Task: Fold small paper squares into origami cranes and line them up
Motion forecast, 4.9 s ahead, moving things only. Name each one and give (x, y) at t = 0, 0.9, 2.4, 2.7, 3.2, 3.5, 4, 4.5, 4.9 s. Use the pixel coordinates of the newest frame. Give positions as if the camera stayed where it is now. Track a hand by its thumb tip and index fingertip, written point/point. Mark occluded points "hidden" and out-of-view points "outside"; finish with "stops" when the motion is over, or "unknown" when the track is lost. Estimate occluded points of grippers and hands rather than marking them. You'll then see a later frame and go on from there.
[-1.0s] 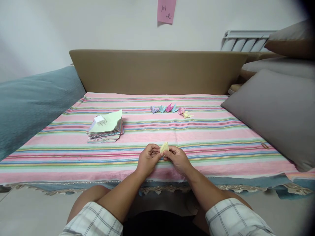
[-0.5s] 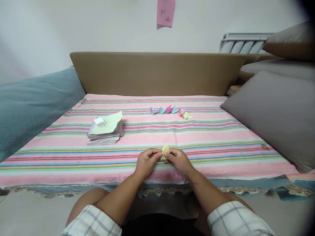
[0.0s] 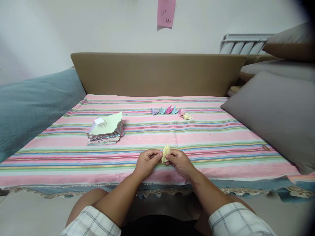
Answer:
pale yellow origami crane: (166, 153) (165, 154) (163, 157) (161, 159) (160, 157) (159, 155) (164, 152) stops
left hand: (163, 155)/(163, 155) (162, 156)/(159, 149) (163, 152)/(162, 155) (165, 155)/(162, 158) (163, 150)/(164, 153) (166, 154)/(168, 155) (163, 153)/(163, 157) stops
right hand: (165, 156)/(162, 156) (164, 156)/(161, 157) (162, 158)/(160, 160) (160, 159)/(161, 164) (157, 162)/(157, 167) (158, 162)/(158, 168) (161, 157)/(159, 162) (162, 159)/(163, 155) (164, 157)/(165, 158)

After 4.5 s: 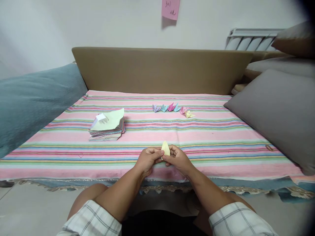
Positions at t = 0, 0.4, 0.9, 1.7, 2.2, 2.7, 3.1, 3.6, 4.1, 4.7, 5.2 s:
pale yellow origami crane: (165, 150) (165, 151) (167, 152) (164, 154) (164, 156) (163, 157) (162, 158) (161, 154) (159, 153) (159, 151) (161, 155)
left hand: (166, 151)/(162, 155) (166, 152)/(163, 156) (169, 157)/(165, 156) (166, 160)/(169, 158) (166, 161)/(165, 161) (166, 164)/(165, 160) (166, 159)/(165, 159) (164, 154)/(161, 155) (163, 153)/(161, 153) (163, 151)/(164, 149) (163, 148)/(166, 151)
right hand: (163, 156)/(164, 152) (165, 154)/(166, 155) (167, 150)/(166, 153) (168, 153)/(167, 151) (168, 154)/(165, 145) (169, 156)/(167, 154) (167, 156)/(166, 158) (166, 156)/(165, 155) (164, 156)/(164, 152) (161, 157)/(162, 161) (159, 159)/(161, 163)

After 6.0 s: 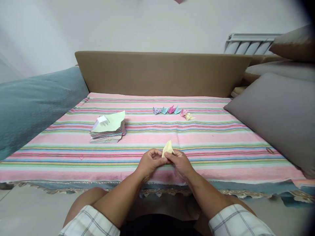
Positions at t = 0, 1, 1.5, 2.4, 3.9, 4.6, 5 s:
left hand: (168, 158)/(162, 155) (169, 160)/(168, 158) (171, 161)/(170, 159) (165, 153)/(161, 152) (163, 151)/(165, 155) (159, 147)/(159, 151) (163, 150)/(164, 151)
right hand: (165, 153)/(165, 155) (171, 148)/(171, 152) (171, 147)/(170, 151) (169, 150)/(167, 150) (165, 151)/(164, 153) (166, 148)/(164, 150) (166, 149)/(163, 150)

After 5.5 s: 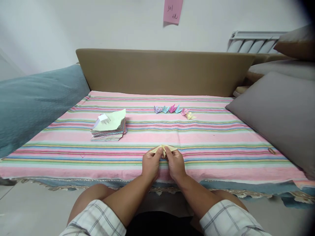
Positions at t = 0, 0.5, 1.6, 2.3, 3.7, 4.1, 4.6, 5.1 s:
left hand: (163, 148)/(164, 153) (163, 145)/(165, 149) (164, 145)/(164, 149) (165, 145)/(164, 154) (159, 142)/(162, 151) (160, 143)/(164, 152) (158, 141)/(161, 148) (158, 145)/(161, 149)
right hand: (166, 147)/(164, 152) (167, 145)/(165, 150) (167, 144)/(165, 147) (166, 145)/(165, 153) (169, 142)/(169, 155) (171, 142)/(168, 155) (174, 140)/(170, 149) (179, 138)/(173, 140)

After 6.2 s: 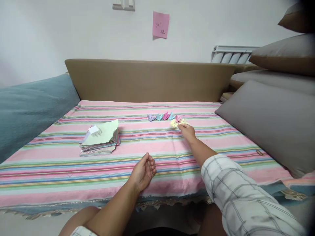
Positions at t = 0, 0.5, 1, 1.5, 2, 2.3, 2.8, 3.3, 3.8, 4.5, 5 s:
light green paper square: (102, 132) (102, 132) (102, 132) (102, 132) (102, 132) (106, 133) (105, 130) (102, 127) (104, 126) (105, 123) hidden
right hand: (178, 125)/(178, 127) (176, 124)/(174, 126) (176, 124)/(175, 126) (175, 126)/(176, 128) (186, 128)/(188, 130) (178, 152)/(180, 154) (172, 155)/(174, 157) stops

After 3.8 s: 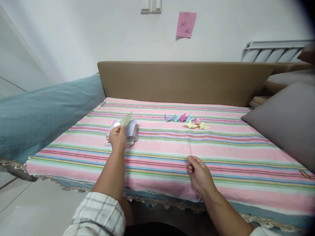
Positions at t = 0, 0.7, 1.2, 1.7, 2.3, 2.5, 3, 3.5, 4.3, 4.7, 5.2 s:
light green paper square: (126, 120) (128, 118) hidden hidden (178, 156) (177, 157) (175, 162) (176, 165) (175, 165) (175, 166) (178, 165)
right hand: (188, 157)/(189, 159) (188, 157)/(189, 159) (188, 157)/(189, 159) (190, 156)/(191, 158) (196, 153)/(195, 151) (195, 153)/(194, 152) (185, 160)/(181, 157) (180, 153)/(178, 146) (180, 154)/(177, 145) (179, 155)/(174, 145) (189, 149)/(184, 144)

